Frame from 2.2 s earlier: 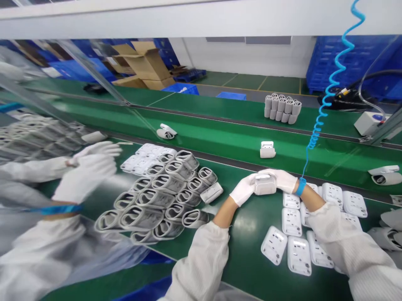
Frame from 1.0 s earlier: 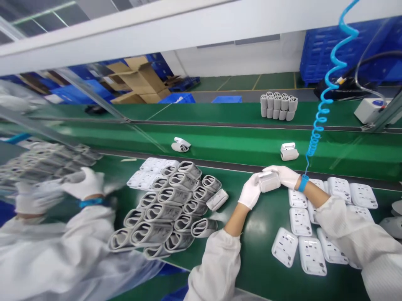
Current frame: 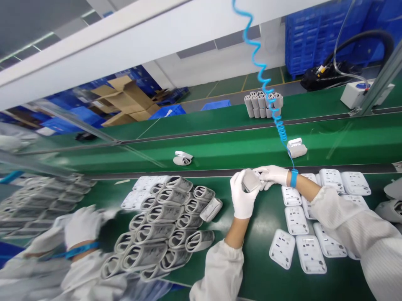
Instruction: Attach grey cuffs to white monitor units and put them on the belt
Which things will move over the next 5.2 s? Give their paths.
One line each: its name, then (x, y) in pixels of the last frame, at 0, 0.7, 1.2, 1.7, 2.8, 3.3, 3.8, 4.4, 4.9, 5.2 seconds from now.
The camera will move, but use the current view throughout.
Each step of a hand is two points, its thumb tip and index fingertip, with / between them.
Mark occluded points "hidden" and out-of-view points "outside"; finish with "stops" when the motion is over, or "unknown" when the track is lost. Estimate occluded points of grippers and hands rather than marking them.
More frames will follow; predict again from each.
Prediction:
white monitor with grey cuff: (252, 180) (275, 155) (280, 155) (280, 154) (330, 152) stops
rolled grey cuff: (211, 210) (211, 210) (211, 210) (208, 212) hidden hidden hidden (267, 175) (267, 171) (262, 171)
white monitor unit: (282, 248) (282, 248) (282, 248) (282, 248) (282, 248) (283, 247) (253, 188) (254, 181) (249, 176) (243, 175)
left hand: (259, 183)/(245, 170) (267, 191)/(267, 175) (259, 185)/(261, 176) (236, 196)/(233, 187) (258, 206)/(259, 199) (281, 260)/(274, 227) (251, 197)/(250, 183) (256, 193)/(253, 178) (252, 174)/(248, 165) (240, 170)/(247, 161)
right hand: (256, 182)/(251, 174) (278, 149)/(273, 146) (279, 149)/(279, 145) (278, 148)/(279, 137) unknown

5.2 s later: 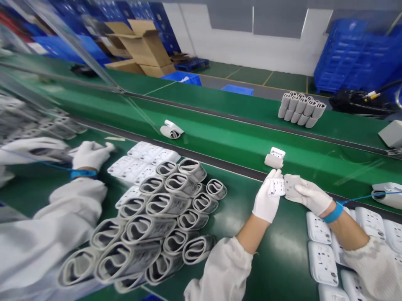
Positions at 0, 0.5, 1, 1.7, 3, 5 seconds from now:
rolled grey cuff: (293, 187) (293, 193) (300, 197) (301, 191) (314, 207) (300, 193)
white monitor unit: (276, 186) (280, 190) (288, 196) (285, 188) (309, 210) (302, 203)
left hand: (270, 177)/(276, 169) (275, 181)/(280, 169) (279, 187)/(280, 172) (283, 185)/(281, 174) (283, 186)/(284, 182) (281, 186)/(265, 169)
right hand: (293, 185)/(286, 176) (289, 190)/(281, 178) (284, 197)/(278, 180) (287, 191)/(283, 174) (300, 188)/(287, 181) (291, 188)/(281, 178)

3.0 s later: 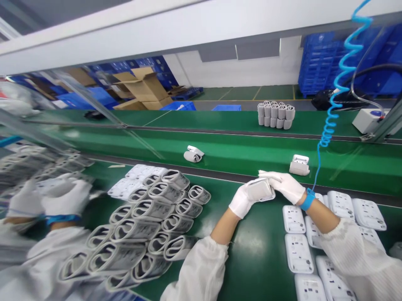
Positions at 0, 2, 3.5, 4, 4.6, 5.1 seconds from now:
rolled grey cuff: (261, 190) (254, 182) hidden (353, 195) stops
white monitor unit: (264, 196) (259, 192) hidden (355, 182) stops
rolled grey cuff: (179, 247) (179, 247) (179, 247) (189, 242) (252, 198) (265, 179)
left hand: (258, 183)/(261, 180) (256, 184)/(244, 171) (258, 205)/(255, 186) (213, 246)/(198, 231) (255, 201)/(246, 185) (261, 180)/(257, 168)
right hand: (265, 180)/(258, 177) (263, 183)/(258, 177) (291, 162)/(290, 150) (279, 172)/(272, 167) (263, 191)/(258, 185) (265, 182)/(262, 171)

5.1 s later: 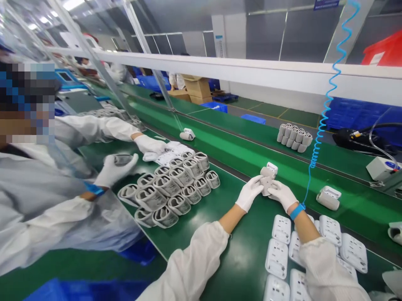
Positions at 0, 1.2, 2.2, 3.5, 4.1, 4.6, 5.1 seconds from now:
rolled grey cuff: (267, 186) (278, 181) (270, 187) (263, 188) (264, 187) (264, 189) (262, 192)
white monitor unit: (281, 228) (266, 204) (259, 187) hidden (260, 190) (262, 198) (262, 199)
left hand: (264, 186)/(263, 176) (267, 203)/(274, 201) (261, 185)/(259, 174) unknown
right hand: (266, 189)/(266, 181) (274, 185)/(276, 174) (268, 187)/(269, 180) (259, 190)/(262, 182) (259, 193)/(260, 179) (262, 196)/(259, 185) (259, 196)/(257, 186)

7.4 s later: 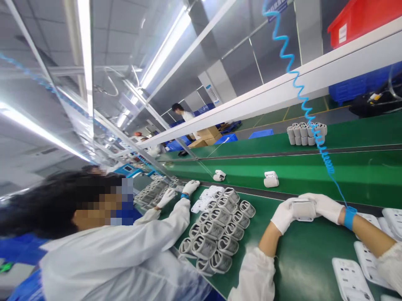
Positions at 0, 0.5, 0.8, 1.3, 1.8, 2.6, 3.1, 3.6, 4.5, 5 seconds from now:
rolled grey cuff: (303, 211) (305, 210) (301, 210) (295, 211) (299, 210) (314, 184) (325, 185) (324, 175) (329, 176) (330, 174)
white monitor unit: (302, 202) (303, 201) (300, 202) (294, 203) (297, 202) (315, 195) (324, 192) (321, 164) (330, 167) (331, 164)
left hand: (305, 207)/(302, 202) (304, 208)/(301, 201) (302, 205)/(299, 200) (302, 207)/(299, 201) (302, 199)/(301, 197) (299, 196)/(288, 184) (315, 210)/(301, 190) (303, 199)/(289, 181) (304, 202)/(308, 194) (306, 202)/(309, 196)

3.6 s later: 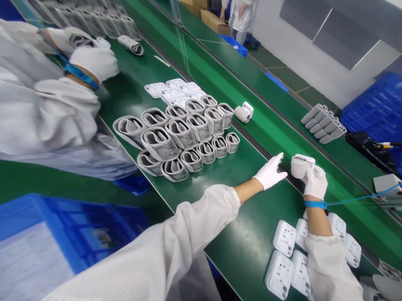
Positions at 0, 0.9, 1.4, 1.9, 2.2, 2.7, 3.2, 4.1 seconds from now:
rolled grey cuff: (299, 169) (298, 171) (299, 170) (305, 170) (305, 178) stops
white monitor unit: (305, 161) (305, 166) (307, 165) (313, 166) (312, 172) stops
bunch of rolled grey cuffs: (176, 128) (176, 128) (176, 128) (176, 128) (176, 128) (191, 125) (185, 129) (219, 144)
left hand: (287, 176)/(285, 154) (285, 178)/(292, 176) (285, 179)/(291, 177) (281, 174)/(287, 164) (254, 189)/(262, 177) (174, 152)/(165, 131) (164, 149)/(159, 137) (200, 180)/(186, 178)
right hand: (309, 166)/(309, 167) (311, 169)/(313, 167) (309, 170)/(312, 168) (301, 171)/(304, 163) (285, 176)/(282, 169) (285, 178)/(283, 171) stops

